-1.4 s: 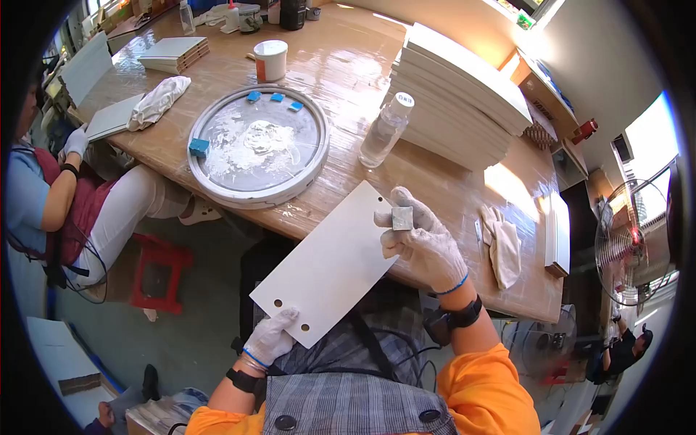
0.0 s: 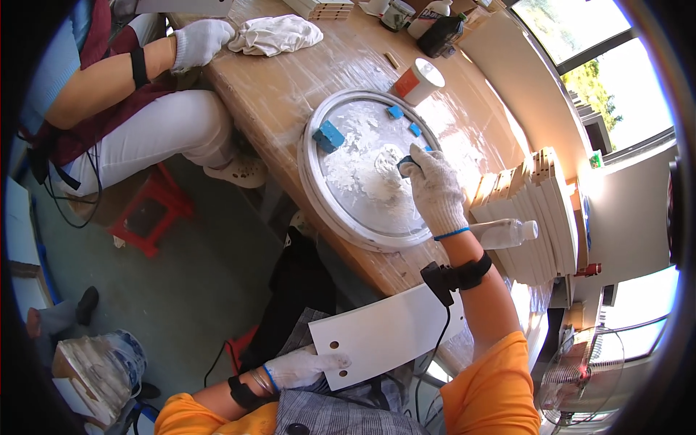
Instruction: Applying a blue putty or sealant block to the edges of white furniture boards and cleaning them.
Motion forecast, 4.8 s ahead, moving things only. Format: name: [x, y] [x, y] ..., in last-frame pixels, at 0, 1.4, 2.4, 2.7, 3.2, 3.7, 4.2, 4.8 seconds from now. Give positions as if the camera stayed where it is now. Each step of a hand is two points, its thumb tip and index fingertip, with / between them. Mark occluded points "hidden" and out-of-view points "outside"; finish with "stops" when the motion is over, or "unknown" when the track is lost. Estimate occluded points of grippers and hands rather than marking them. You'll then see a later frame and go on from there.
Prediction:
blue putty applicator block: [406, 165] [405, 166] [404, 168] [434, 189] [492, 283] [479, 325] [466, 327] [465, 327]
white grooved furniture board: [389, 334] [391, 334] [391, 333] [387, 331] [379, 322] [369, 310] stops
left hand: [348, 360]/[358, 347] [349, 360]/[362, 348] [348, 359]/[362, 347] [346, 360]/[357, 346] [327, 353]/[332, 332] [309, 349]/[312, 329] stops
right hand: [410, 167]/[413, 150] [411, 168]/[410, 151] [412, 167]/[409, 149] [449, 187]/[430, 169] [513, 286]/[492, 262] [476, 330]/[494, 315] [461, 334]/[480, 318] [459, 335]/[477, 319]

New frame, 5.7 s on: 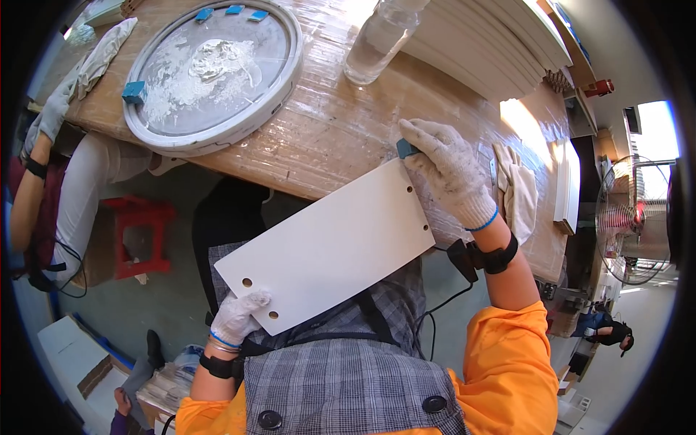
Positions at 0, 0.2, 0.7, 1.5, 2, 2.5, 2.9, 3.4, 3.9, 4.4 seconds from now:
blue putty applicator block: [406, 148] [407, 147] [406, 148] [401, 152] [400, 149] [418, 162] [258, 266] [231, 285] [207, 302] [337, 378]
white grooved furniture board: [332, 246] [332, 246] [331, 246] [332, 247] [326, 248] [329, 251] [319, 284] [329, 301] [335, 298] [322, 290]
left hand: [266, 299]/[269, 270] [267, 299]/[269, 269] [267, 298]/[270, 268] [268, 297]/[271, 269] [264, 299]/[267, 270] [272, 284]/[284, 259] [288, 317]/[297, 278] [308, 334]/[319, 308] [314, 331]/[324, 299] [281, 325]/[288, 271]
right hand: [417, 158]/[406, 127] [418, 157]/[408, 124] [417, 160]/[404, 129] [417, 160]/[396, 133] [414, 163]/[397, 130] [425, 171]/[424, 133] [287, 263]/[233, 247] [229, 295]/[173, 299] [240, 281]/[171, 296] [349, 387]/[327, 378]

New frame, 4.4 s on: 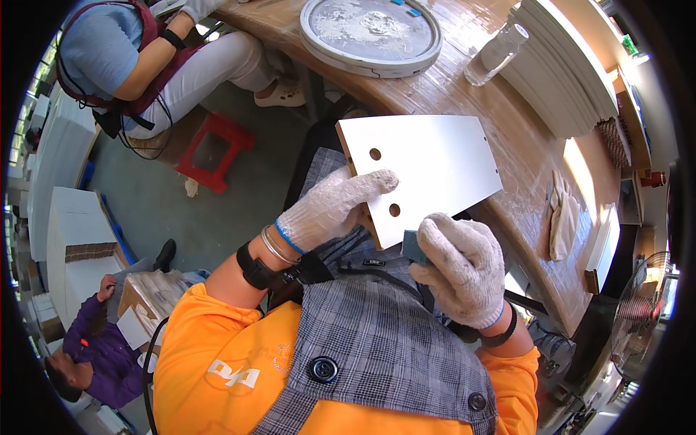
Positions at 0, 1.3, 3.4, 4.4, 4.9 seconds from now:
blue putty applicator block: [414, 247] [406, 247] [531, 224] [503, 198] [532, 214]
white grooved furniture board: [428, 172] [432, 176] [417, 176] [411, 174] [407, 174]
left hand: [392, 178]/[400, 161] [403, 182]/[410, 167] [340, 205]/[357, 176] [355, 211]/[363, 172] [332, 189]/[345, 177]
right hand: [413, 273]/[414, 232] [405, 272]/[404, 237] [550, 234]/[548, 210] [526, 196]/[506, 172] [550, 218]/[537, 195]

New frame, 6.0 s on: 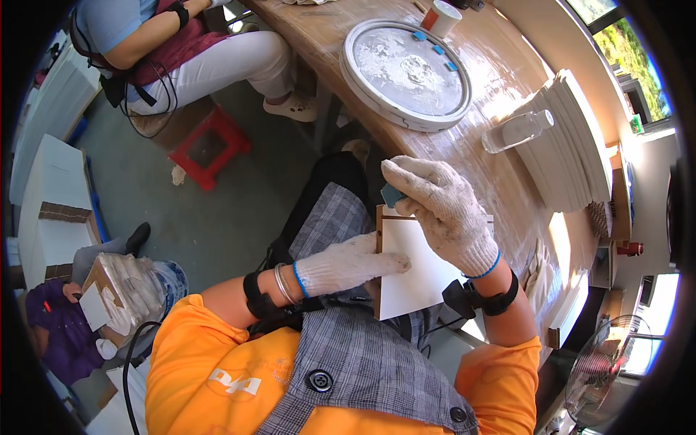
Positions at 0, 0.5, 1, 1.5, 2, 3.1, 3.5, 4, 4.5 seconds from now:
right hand: [408, 199]/[388, 171] [400, 204]/[381, 171] [400, 213]/[386, 175] [408, 212]/[390, 176] [404, 212]/[390, 174] [410, 208]/[392, 173] [408, 212]/[392, 176] [402, 201]/[378, 174] [402, 204]/[382, 173]

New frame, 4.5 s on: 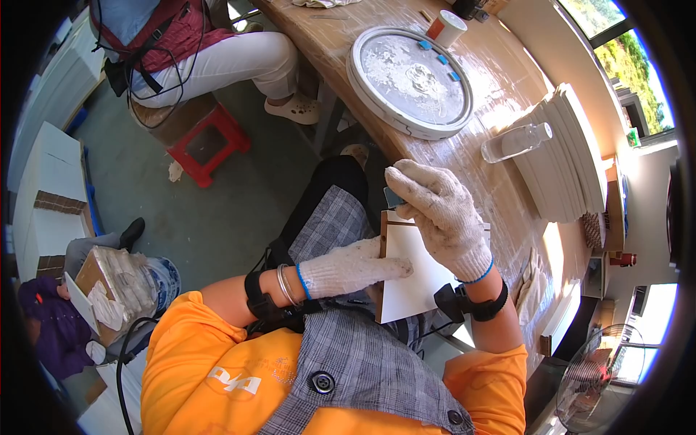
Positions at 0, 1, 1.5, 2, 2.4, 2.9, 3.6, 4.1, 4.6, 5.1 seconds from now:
blue putty applicator block: [391, 198] [432, 114] [444, 111] stops
white grooved furniture board: [428, 269] [424, 258] [421, 260] [436, 255] [558, 284] [564, 338] [567, 320] [567, 313] [565, 321] [564, 319]
left hand: [407, 268]/[407, 258] [384, 254]/[385, 249] [380, 251]/[383, 250] [383, 236]/[389, 228] [496, 285]/[497, 281] [494, 312]/[509, 292] [469, 236]/[479, 220] stops
right hand: [405, 208]/[389, 176] [439, 118]/[436, 102] [458, 133]/[459, 113] [443, 339]/[426, 337] [454, 323]/[473, 298] [537, 373]/[541, 365] [561, 344]/[560, 340] [564, 341]/[555, 342] [539, 326]/[543, 348] [540, 328]/[544, 350]

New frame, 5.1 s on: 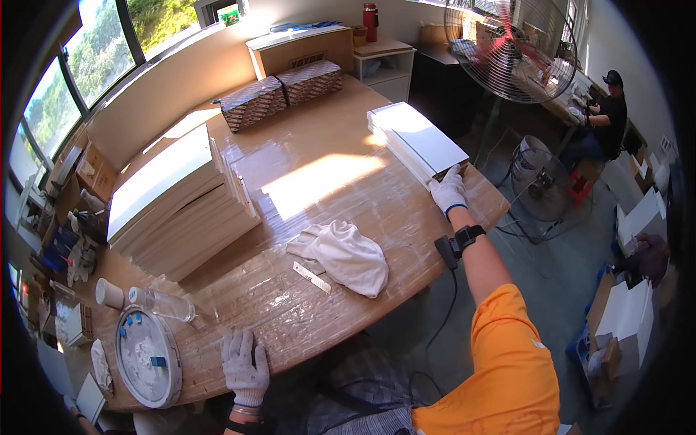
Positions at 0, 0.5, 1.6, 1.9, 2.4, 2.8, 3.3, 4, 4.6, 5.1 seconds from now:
white grooved furniture board: [420, 136] [419, 136] [381, 168] [381, 168] [381, 168] [381, 168] [381, 168] hidden hidden hidden
white grooved furniture board: [159, 179] [159, 179] [153, 188] [158, 189] [159, 190] [207, 377] [244, 410] [234, 417] [253, 397] [254, 402]
white wiping cloth: [346, 257] [346, 257] [346, 257] [346, 257] [346, 257] [346, 257] [346, 257] [225, 371] [235, 371] [231, 365]
left hand: [261, 351]/[248, 335] [261, 352]/[249, 336] [270, 348]/[258, 336] [270, 343]/[258, 331] [257, 354]/[247, 337] [158, 400]/[181, 374] [224, 422]/[229, 405] [192, 411]/[207, 401] [231, 405]/[240, 392] [248, 418]/[262, 403]
right hand: [427, 181]/[460, 165] [428, 179]/[461, 165] [207, 193]/[197, 154] [224, 181]/[196, 158] [218, 142]/[202, 126] [292, 313]/[264, 310] [320, 279]/[293, 242] [214, 381]/[207, 365] [249, 381]/[221, 377] [248, 377]/[218, 372]

